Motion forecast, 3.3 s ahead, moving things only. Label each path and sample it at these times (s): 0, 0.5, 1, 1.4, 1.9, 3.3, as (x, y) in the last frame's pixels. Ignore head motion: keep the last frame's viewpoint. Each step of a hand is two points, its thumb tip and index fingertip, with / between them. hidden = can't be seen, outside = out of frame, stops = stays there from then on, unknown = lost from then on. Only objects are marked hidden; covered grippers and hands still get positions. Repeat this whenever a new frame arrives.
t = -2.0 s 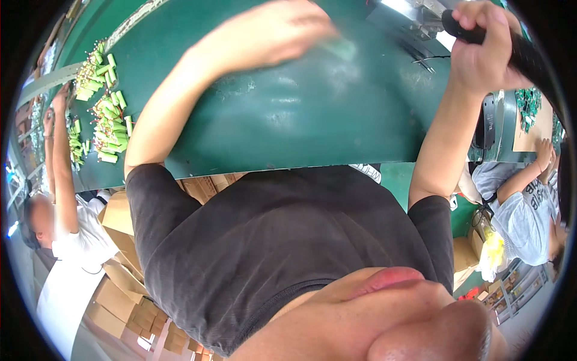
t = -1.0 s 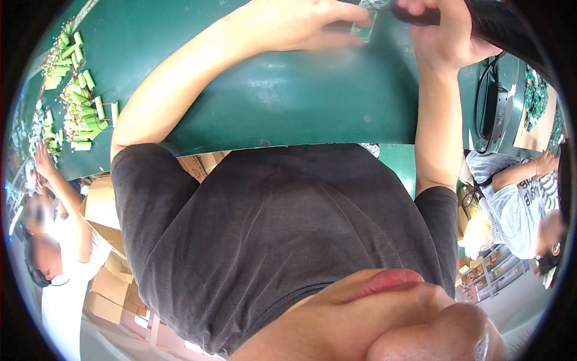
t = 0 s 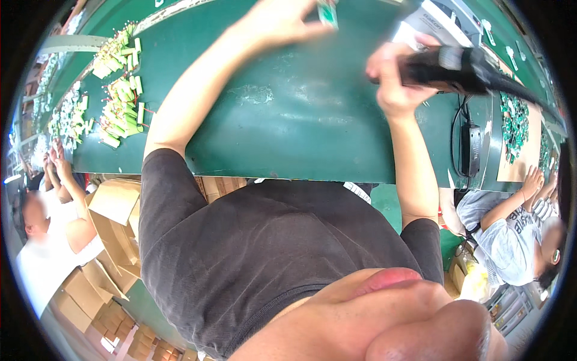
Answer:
black corded electric screwdriver: (437, 69) (414, 57) (487, 61) (455, 65) (427, 55) (489, 92)
clear housing with green circuit board: hidden hidden (355, 59) (355, 71) (354, 78) hidden
left hand: (327, 28)/(326, 9) outside (357, 67)/(359, 40) (346, 93)/(353, 70) (342, 95)/(349, 77) outside
right hand: (380, 49)/(419, 29) (361, 51)/(389, 30) (472, 37)/(502, 32) (425, 44)/(456, 21) (392, 39)/(425, 15) (440, 56)/(480, 49)

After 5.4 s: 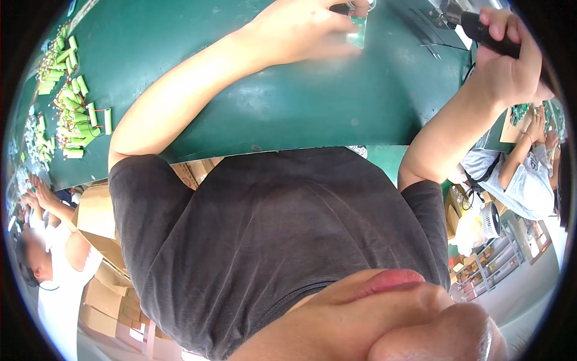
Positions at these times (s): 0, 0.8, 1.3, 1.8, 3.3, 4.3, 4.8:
black corded electric screwdriver: (509, 43) (463, 14) outside outside (475, 24) (466, 13) outside
clear housing with green circuit board: (359, 23) (359, 25) outside hidden hidden hidden hidden

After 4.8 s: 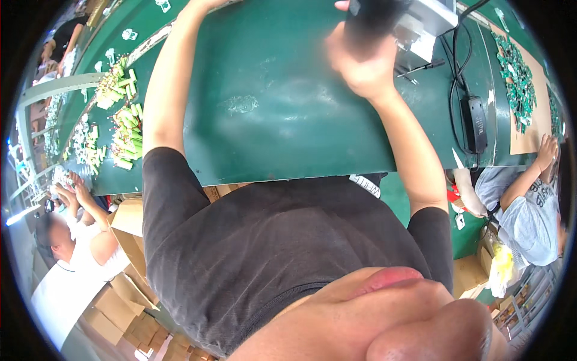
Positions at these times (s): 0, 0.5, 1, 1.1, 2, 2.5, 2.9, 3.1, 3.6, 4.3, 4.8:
black corded electric screwdriver: (371, 20) (492, 61) (438, 30) (423, 39) (414, 32) (390, 18) (371, 21) (465, 48) (450, 25) (388, 57) (398, 64)
clear housing with green circuit board: hidden hidden hidden hidden hidden hidden hidden (328, 5) (342, 84) (341, 87) (341, 89)
left hand: outside outside (340, 96)/(340, 77) (339, 97)/(340, 77) (340, 93)/(338, 75) outside outside (336, 15)/outside (342, 111)/(341, 88) (340, 111)/(339, 88) (341, 110)/(351, 84)
right hand: (330, 42)/(337, 8) (442, 25)/(481, 9) (396, 13)/outside (380, 23)/outside (361, 30)/(388, 4) (338, 38)/(356, 12) (324, 51)/(340, 13) (414, 37)/(443, 6) (420, 7)/outside (354, 54)/(381, 7) (337, 74)/(345, 30)

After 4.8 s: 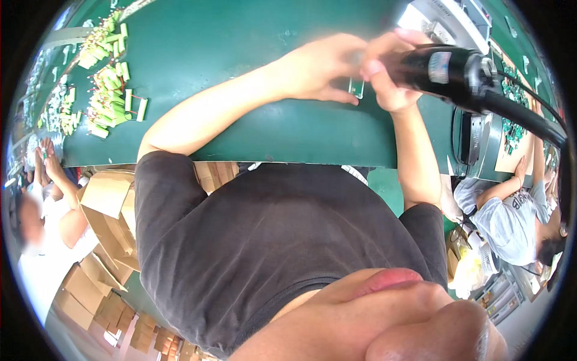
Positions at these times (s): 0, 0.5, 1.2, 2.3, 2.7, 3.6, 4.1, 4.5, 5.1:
black corded electric screwdriver: (433, 70) (451, 59) (402, 22) (504, 65) (497, 69) (469, 57) (444, 48) (432, 44) (403, 16)
clear housing with green circuit board: (357, 78) (355, 63) hidden hidden hidden hidden hidden hidden hidden
clear housing with green circuit board: hidden hidden hidden (362, 85) (362, 59) (361, 62) (361, 64) (359, 66) hidden
left hand: (352, 98)/(369, 75) (349, 90)/(356, 71) outside (337, 79)/(361, 83) (350, 84)/(356, 66) (352, 83)/(359, 67) (350, 83)/(358, 68) (350, 84)/(357, 69) outside
right hand: (366, 63)/(393, 24) (389, 41)/(422, 21) (357, 32)/(395, 6) (488, 27)/(513, 28) unknown

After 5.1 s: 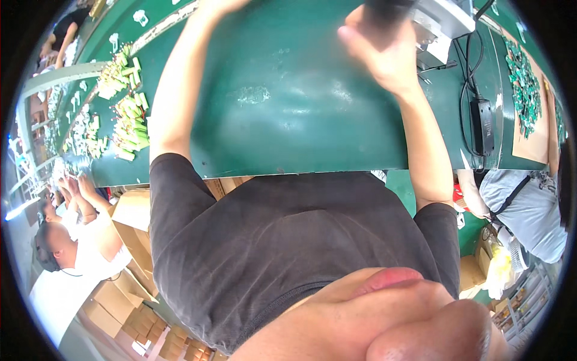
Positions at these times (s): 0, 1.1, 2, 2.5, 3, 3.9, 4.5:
black corded electric screwdriver: (383, 14) (495, 34) (423, 39) (421, 45) (400, 27) (500, 75) (480, 37)
left hand: outside (358, 93)/(366, 70) (356, 94)/(352, 78) (357, 94)/(352, 80) outside (357, 87)/(353, 65) (347, 88)/(352, 72)

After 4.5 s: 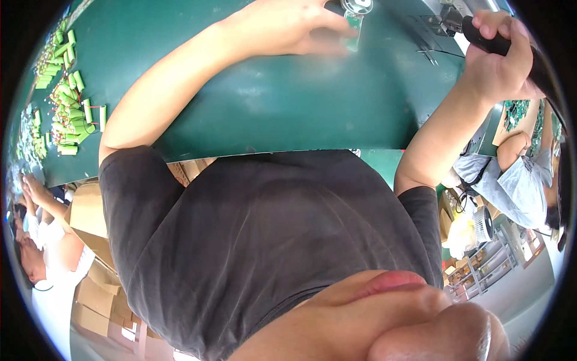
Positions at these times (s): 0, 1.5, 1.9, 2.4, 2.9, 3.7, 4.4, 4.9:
black corded electric screwdriver: (521, 54) (445, 20) (441, 18) (436, 15) outside outside (540, 77) (492, 49)
clear housing with green circuit board: (353, 22) (355, 39) (355, 39) (351, 29) outside hidden hidden hidden
left hand: (339, 50)/(348, 32) (340, 58)/(353, 46) (340, 61)/(352, 49) (335, 56)/(352, 41) outside unknown

